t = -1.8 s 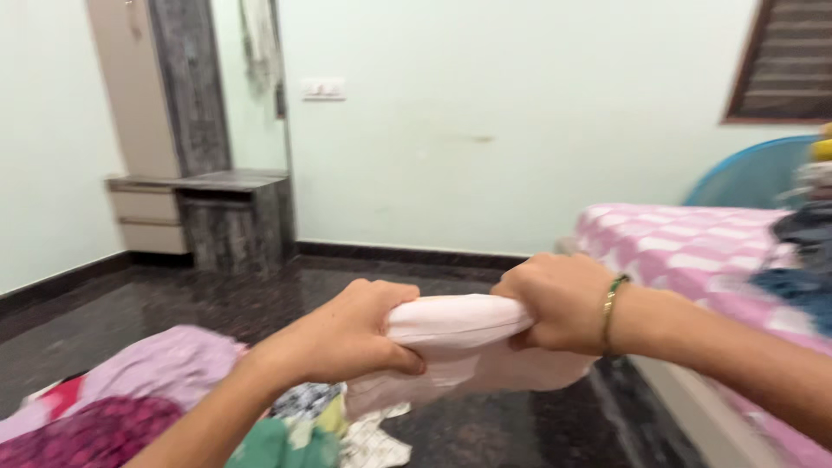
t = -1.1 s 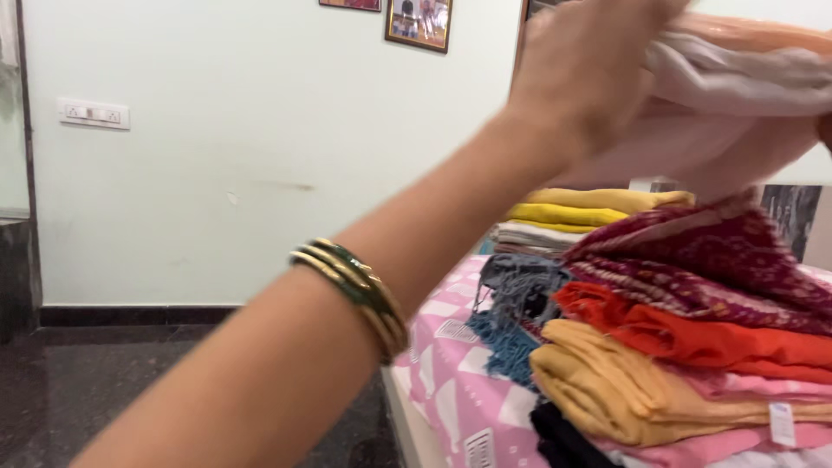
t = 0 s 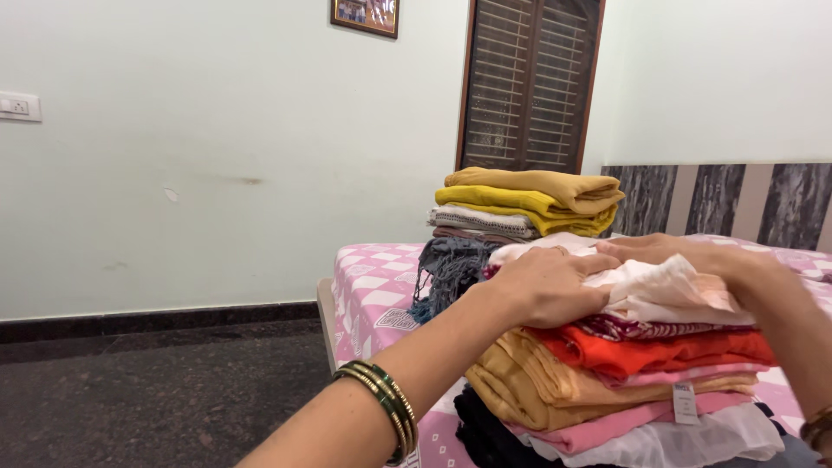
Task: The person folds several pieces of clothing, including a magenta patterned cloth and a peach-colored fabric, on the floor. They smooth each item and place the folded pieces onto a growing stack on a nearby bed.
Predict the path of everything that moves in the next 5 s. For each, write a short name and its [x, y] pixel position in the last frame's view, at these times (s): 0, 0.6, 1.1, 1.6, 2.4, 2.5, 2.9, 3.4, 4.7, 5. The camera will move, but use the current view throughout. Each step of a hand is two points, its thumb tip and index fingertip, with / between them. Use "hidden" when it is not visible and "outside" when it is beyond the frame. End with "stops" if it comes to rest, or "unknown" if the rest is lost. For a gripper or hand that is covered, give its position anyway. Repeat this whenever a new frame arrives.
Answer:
pale peach folded cloth: [630, 279] [504, 266] hidden hidden hidden hidden hidden hidden hidden hidden
left hand: [601, 292]/[613, 258] [468, 350]/[459, 298] outside unknown
right hand: [608, 244]/[605, 243] [522, 275]/[534, 265] outside outside unknown

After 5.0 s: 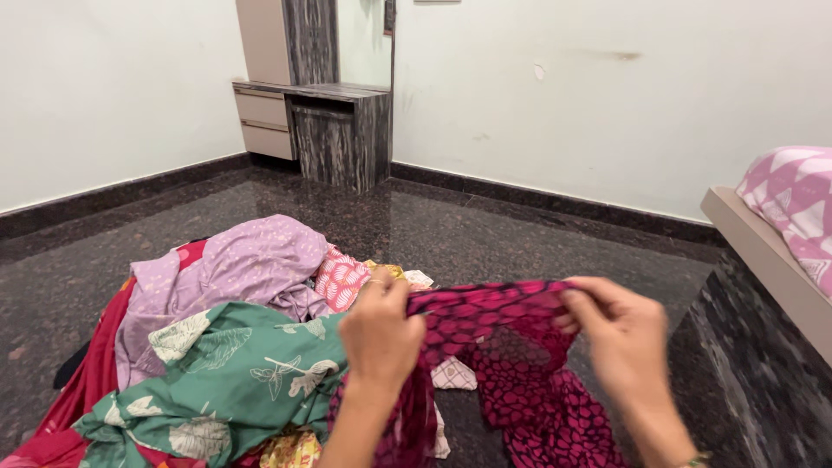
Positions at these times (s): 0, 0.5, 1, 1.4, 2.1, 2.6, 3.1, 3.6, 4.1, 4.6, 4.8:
magenta and black patterned cloth: [494, 344] [473, 337] [470, 353] [478, 350] [465, 361] [476, 355] [467, 352] [454, 387] [460, 383] [443, 357] [443, 345]
left hand: [415, 307]/[408, 295] [436, 324]/[453, 306] [421, 295]/[425, 286] [446, 302]/[445, 316] [437, 289]/[445, 311] [457, 297]/[456, 302] [326, 271]/[328, 267] [401, 313]/[405, 303] [438, 306]/[444, 321] [282, 262]/[290, 258] [273, 262]/[282, 259]
right hand: [576, 296]/[565, 285] [488, 346]/[509, 286] [520, 312]/[507, 303] [514, 312]/[501, 315] [490, 331]/[492, 323] [516, 319]/[516, 308] [615, 315]/[613, 295] [490, 331]/[485, 340] [487, 350]/[492, 343] [563, 346]/[559, 332] [567, 361]/[563, 345]

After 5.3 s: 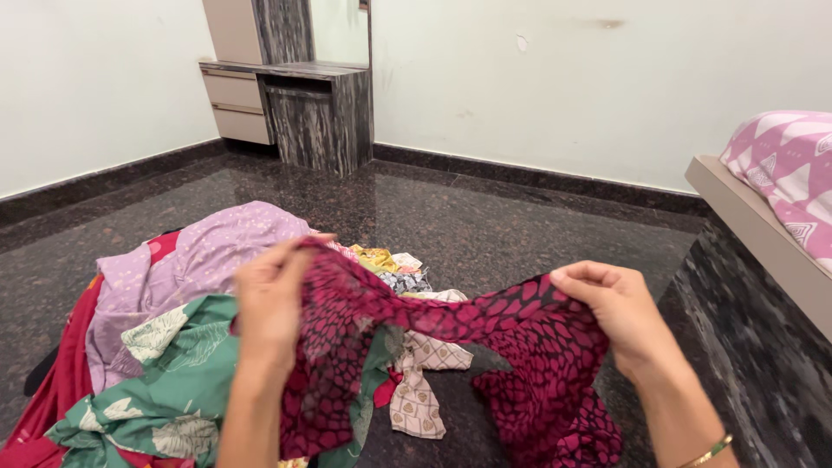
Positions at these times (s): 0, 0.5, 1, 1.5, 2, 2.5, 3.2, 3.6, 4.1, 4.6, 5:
magenta and black patterned cloth: [449, 320] [468, 384] [440, 346] [434, 351] [477, 366] [455, 368] [437, 332] [438, 312] [437, 300] [455, 312] [439, 381]
left hand: [314, 252]/[325, 236] [498, 319]/[506, 325] [312, 246]/[320, 259] [280, 242]/[298, 255] [459, 294]/[478, 270] [409, 273]/[408, 276] [333, 233]/[326, 265] [312, 229]/[310, 263] [308, 233]/[310, 262] [417, 272]/[431, 262] [460, 303]/[449, 318]
right hand: [553, 279]/[546, 284] [489, 300]/[473, 306] [547, 319]/[540, 309] [595, 304]/[583, 305] [487, 294]/[473, 303] [507, 324]/[505, 318] [543, 291]/[544, 261] [596, 272]/[592, 242] [554, 272]/[545, 260] [519, 280]/[501, 284] [513, 308]/[503, 285]

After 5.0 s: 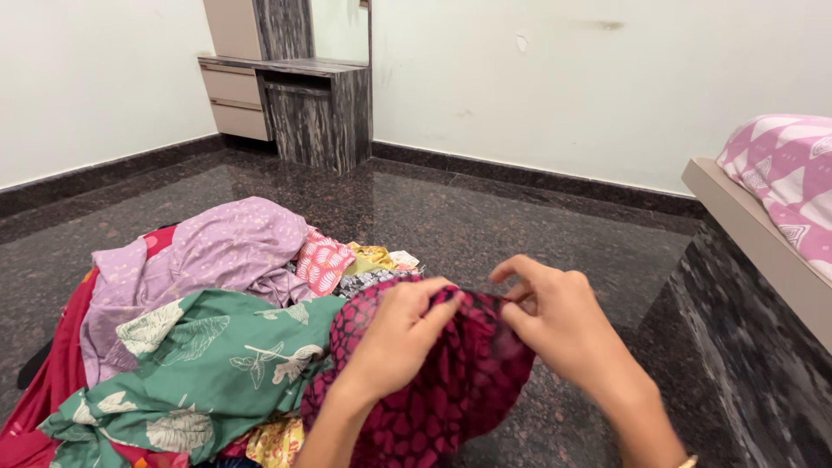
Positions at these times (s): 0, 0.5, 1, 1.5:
magenta and black patterned cloth: [435, 377] [421, 337] [394, 323] [377, 327]
left hand: [457, 299]/[446, 314] [363, 253]/[363, 271] [336, 254]/[343, 265] [337, 260]/[344, 266]
right hand: [510, 304]/[500, 282] [555, 273]/[539, 264] [562, 263]/[548, 266] [549, 308]/[549, 280]

